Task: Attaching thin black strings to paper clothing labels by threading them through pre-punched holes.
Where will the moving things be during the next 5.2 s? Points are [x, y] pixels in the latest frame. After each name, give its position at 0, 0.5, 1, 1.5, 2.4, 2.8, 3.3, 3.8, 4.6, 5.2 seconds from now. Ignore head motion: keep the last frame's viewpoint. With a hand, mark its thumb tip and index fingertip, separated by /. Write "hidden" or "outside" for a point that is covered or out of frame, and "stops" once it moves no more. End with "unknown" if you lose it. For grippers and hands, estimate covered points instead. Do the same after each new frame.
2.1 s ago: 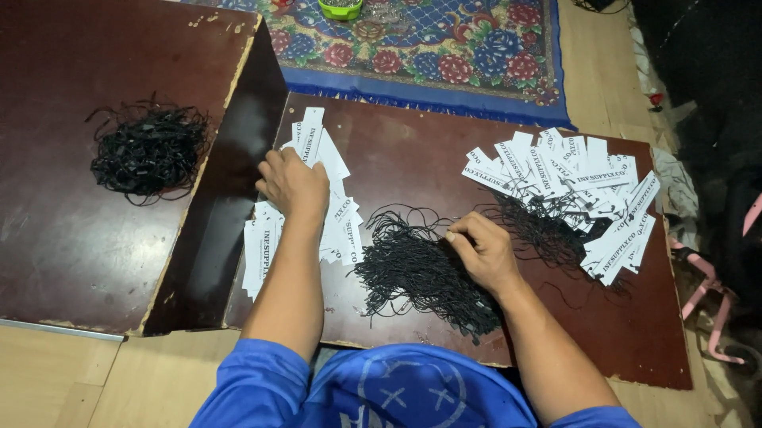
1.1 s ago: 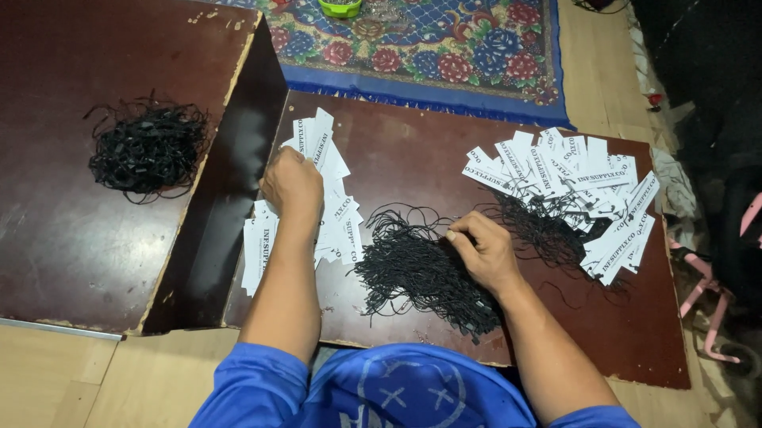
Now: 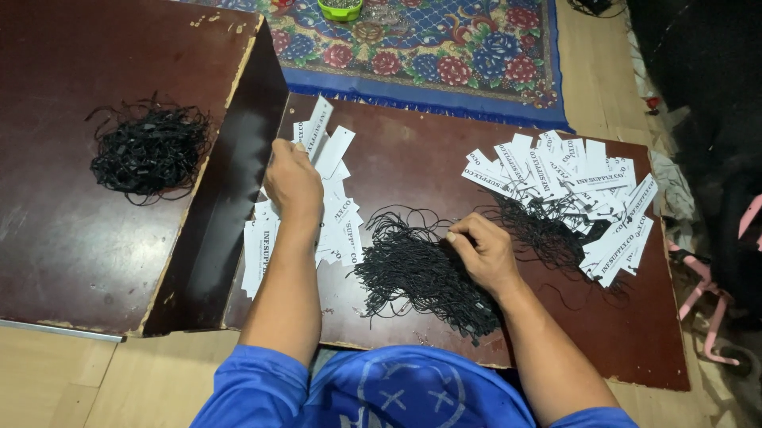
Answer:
white printed paper label: [316, 128] [380, 152] [388, 155] [401, 192] [400, 171] [423, 188] [445, 233] [442, 233] [432, 247] [426, 262]
left hand: [296, 148]/[296, 155] [359, 171]/[361, 161] [372, 174]/[367, 164] [387, 192]/[381, 181] [407, 201]/[387, 202] [423, 223]/[419, 171] [441, 259]/[456, 221] [440, 240]/[453, 225] [444, 251]/[452, 228] [441, 234]/[445, 239]

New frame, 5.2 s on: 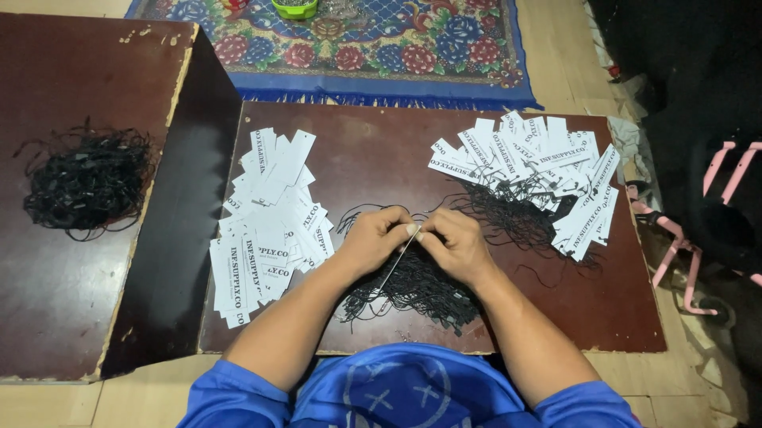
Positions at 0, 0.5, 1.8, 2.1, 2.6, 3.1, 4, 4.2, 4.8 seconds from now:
white printed paper label: [400, 257] [399, 259] [402, 260] [406, 255] [410, 242] [416, 251] [411, 243] [424, 226] [399, 232]
thin black string: [418, 229] [419, 228] [417, 227] [418, 221] [427, 215] [428, 215] [401, 212] [402, 207] [421, 218]
left hand: [412, 227]/[416, 232] [413, 226]/[415, 227] [414, 227]/[414, 234] [412, 220]/[418, 228] [418, 223]/[428, 209] [418, 225]/[427, 210] [395, 211]/[391, 187] [400, 205]/[404, 184] [408, 211]/[411, 195]
right hand: [418, 231]/[422, 238] [419, 231]/[421, 238] [416, 230]/[415, 221] [419, 226]/[420, 217] [430, 217]/[431, 215] [435, 213]/[435, 218] [415, 237]/[418, 239] [434, 218]/[434, 220] [431, 213]/[434, 219]

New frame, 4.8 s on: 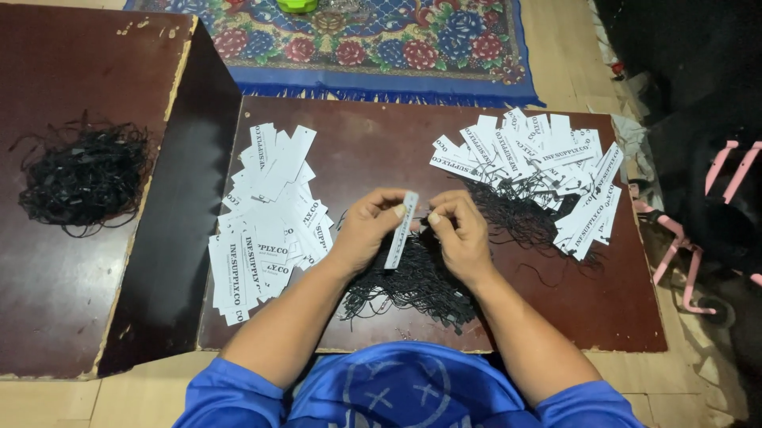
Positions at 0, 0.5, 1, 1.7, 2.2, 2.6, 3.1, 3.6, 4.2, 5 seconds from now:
white printed paper label: [401, 231] [402, 248] [393, 253] [447, 172] [463, 161] [481, 157] [535, 143] [527, 149] hidden hidden
thin black string: [423, 216] [424, 218] [414, 225] [454, 213] [466, 207] [477, 203] [526, 196] hidden hidden hidden
left hand: [410, 210]/[413, 194] [414, 219]/[422, 218] [414, 217]/[416, 228] [363, 181]/[360, 187] [385, 207]/[381, 210] [387, 211]/[384, 215] [389, 208]/[391, 206] [377, 195]/[382, 192] [382, 198]/[385, 197] [417, 234]/[421, 212]
right hand: [434, 212]/[436, 218] [424, 220]/[427, 224] [418, 229]/[413, 222] [455, 200]/[457, 200] [472, 191]/[474, 194] [490, 184]/[501, 178] [545, 176]/[553, 167] [498, 186]/[492, 184] [433, 238]/[442, 235] [430, 234]/[426, 230]

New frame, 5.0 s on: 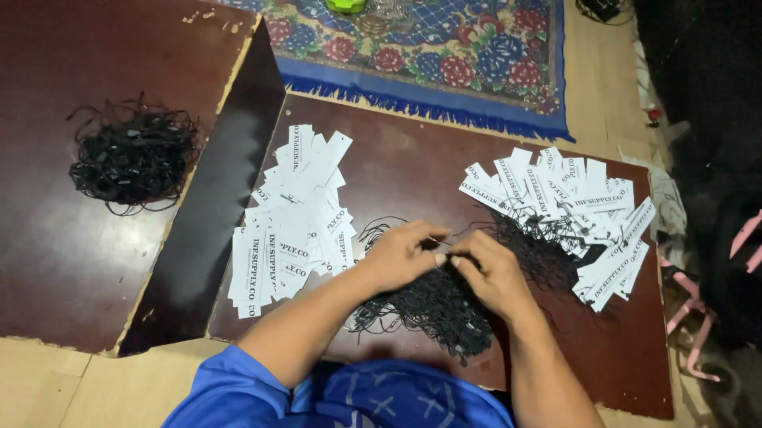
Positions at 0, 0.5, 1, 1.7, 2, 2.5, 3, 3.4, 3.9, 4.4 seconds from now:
thin black string: [444, 244] [462, 248] [450, 253] [452, 241] [450, 229] [446, 240] stops
white printed paper label: [319, 168] [319, 168] [319, 168] [319, 168] [319, 168] [319, 168] [319, 168] [319, 168] [324, 156] [316, 151]
left hand: [441, 258]/[448, 237] [441, 266]/[442, 261] [434, 248]/[437, 246] [430, 236]/[430, 236] [417, 220]/[414, 221] [428, 230]/[418, 235] [440, 250]/[426, 261] [349, 173]/[333, 160] [325, 168]/[306, 168] [304, 163]/[304, 168]
right hand: [453, 260]/[450, 255] [485, 236]/[480, 233] [464, 262]/[461, 256] [480, 238]/[474, 242] [489, 234]/[484, 237] [465, 243]/[465, 231] [439, 257]/[438, 257] [448, 247]/[448, 252] stops

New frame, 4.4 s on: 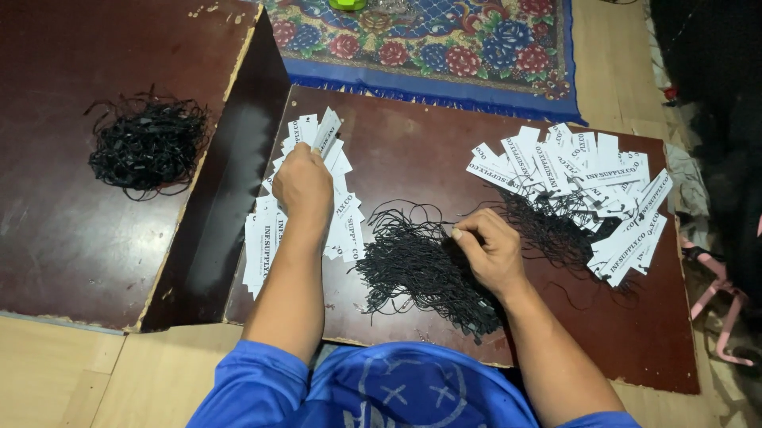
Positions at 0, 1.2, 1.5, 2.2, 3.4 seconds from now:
white printed paper label: [321, 138] [328, 152] [328, 154] [314, 151] [284, 146]
left hand: [310, 153]/[311, 158] [312, 168]/[314, 167] [319, 172]/[321, 170] [316, 166]/[315, 166] [306, 143]/[300, 129]

